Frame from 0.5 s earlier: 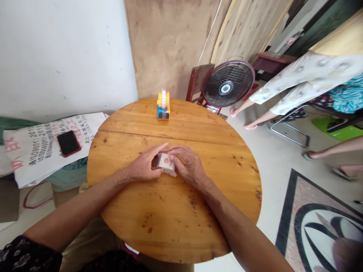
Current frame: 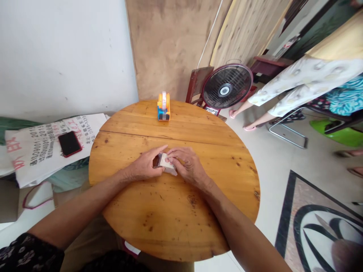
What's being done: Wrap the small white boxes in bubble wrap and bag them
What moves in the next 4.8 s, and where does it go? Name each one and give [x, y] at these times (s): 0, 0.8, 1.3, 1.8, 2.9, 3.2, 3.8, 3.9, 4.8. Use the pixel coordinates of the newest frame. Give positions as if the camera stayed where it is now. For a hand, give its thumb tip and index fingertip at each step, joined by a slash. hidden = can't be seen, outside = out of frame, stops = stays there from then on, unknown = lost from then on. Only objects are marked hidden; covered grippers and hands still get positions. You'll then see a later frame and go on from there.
small white box with red logo: [166, 162] [168, 162] [167, 163] [167, 162] [170, 170] [169, 174] [172, 172] stops
left hand: [160, 168]/[167, 146] [160, 168]/[168, 147] [162, 171]/[168, 145] [163, 169]/[166, 146] [167, 180]/[169, 145] [170, 185]/[173, 151] [163, 159]/[168, 154] [163, 158]/[167, 150] [163, 170]/[171, 148]
right hand: [170, 158]/[167, 161] [175, 160]/[170, 152] [172, 162]/[169, 153] [170, 157]/[168, 156] [187, 144]/[185, 146] [194, 138]/[191, 140] [190, 140]/[188, 141] [181, 148]/[182, 143] [179, 147]/[177, 155]

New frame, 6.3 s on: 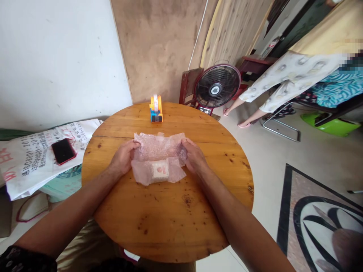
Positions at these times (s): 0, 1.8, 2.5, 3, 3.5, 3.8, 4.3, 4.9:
small white box with red logo: [161, 170] [161, 170] [161, 170] [161, 169] [160, 167] [176, 162] [208, 162] [208, 162]
pink bubble wrap sheet: [159, 158] [161, 175] [162, 174] [159, 174] [161, 173] [161, 170] stops
left hand: [142, 146]/[141, 147] [149, 200]/[153, 198] [164, 184]/[161, 147] [165, 183]/[163, 156] [166, 185]/[165, 149] [165, 186]/[163, 148] [164, 185]/[163, 150] [165, 183]/[165, 152]
right hand: [181, 137]/[179, 144] [183, 143]/[182, 140] [185, 143]/[184, 139] [187, 140]/[184, 139] [160, 173]/[157, 157] [179, 168]/[178, 156] [194, 180]/[187, 174] [170, 158]/[168, 148]

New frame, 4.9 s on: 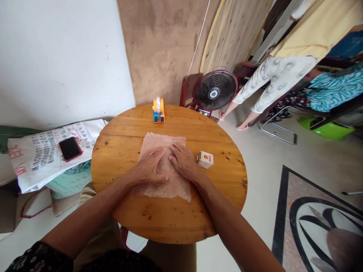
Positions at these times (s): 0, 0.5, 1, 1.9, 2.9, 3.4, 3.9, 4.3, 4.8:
small white box with red logo: [205, 159] [205, 159] [205, 159] [205, 159] [173, 176] [171, 156] [164, 160] stops
left hand: [167, 178]/[167, 151] [162, 175]/[164, 154] [169, 183]/[170, 160] [169, 184]/[170, 160] [168, 181]/[167, 159] [160, 180]/[156, 152] [157, 181]/[154, 151] [157, 181]/[154, 151] [152, 199]/[153, 170]
right hand: [171, 156]/[170, 148] [169, 155]/[171, 146] [172, 153]/[172, 145] [181, 159]/[177, 153] [174, 183]/[167, 172] [169, 162]/[169, 155] [166, 167]/[162, 153] [165, 167]/[159, 152] [168, 158]/[163, 142]

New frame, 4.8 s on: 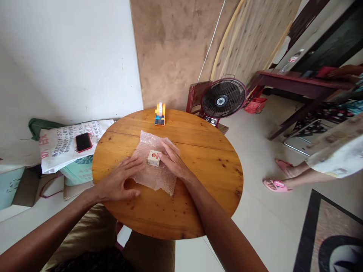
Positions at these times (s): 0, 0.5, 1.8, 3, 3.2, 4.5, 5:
pink bubble wrap sheet: [154, 164] [156, 161] [158, 151] [156, 150] [155, 149] [153, 147] [157, 147]
left hand: [139, 190]/[145, 165] [144, 174]/[148, 175] [157, 153]/[155, 148] [157, 153]/[158, 149] [154, 152]/[152, 150] [147, 152]/[143, 153] [154, 151]/[153, 152]
right hand: [159, 154]/[158, 140] [164, 146]/[164, 134] [166, 154]/[165, 150] [156, 162]/[154, 155] stops

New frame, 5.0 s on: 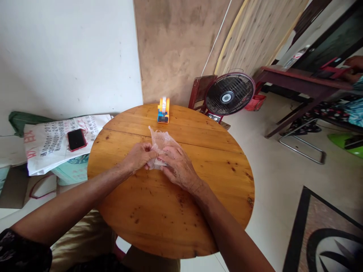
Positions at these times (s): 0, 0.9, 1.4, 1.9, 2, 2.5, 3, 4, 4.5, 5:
pink bubble wrap sheet: [162, 149] [162, 150] [158, 150] [158, 151] [158, 151] [162, 148] [164, 149] [169, 154] [165, 150] [164, 148]
left hand: [159, 154]/[158, 155] [162, 159]/[158, 157] [152, 151]/[148, 153] [149, 156]/[145, 157] [149, 156]/[146, 156] [158, 153]/[156, 154] [158, 158]/[161, 160] [160, 159]/[163, 160] [161, 159]/[164, 160] [157, 160]/[168, 151]
right hand: [163, 167]/[157, 159] [162, 167]/[161, 153] [163, 167]/[160, 154] [163, 168]/[159, 153] [163, 168]/[159, 153] [162, 168]/[158, 155] [162, 168]/[159, 155] [178, 162]/[189, 150] [169, 154]/[172, 146] [169, 158]/[170, 143]

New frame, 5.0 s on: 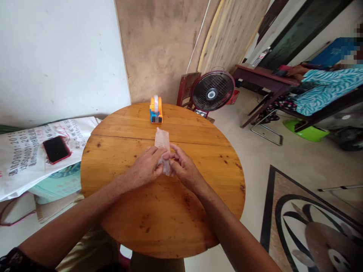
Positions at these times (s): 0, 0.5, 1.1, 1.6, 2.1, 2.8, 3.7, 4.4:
left hand: [158, 163]/[167, 154] [159, 163]/[158, 158] [162, 163]/[158, 166] [161, 163]/[158, 165] stops
right hand: [170, 161]/[168, 145] [171, 167]/[164, 144] [180, 158]/[174, 140] unknown

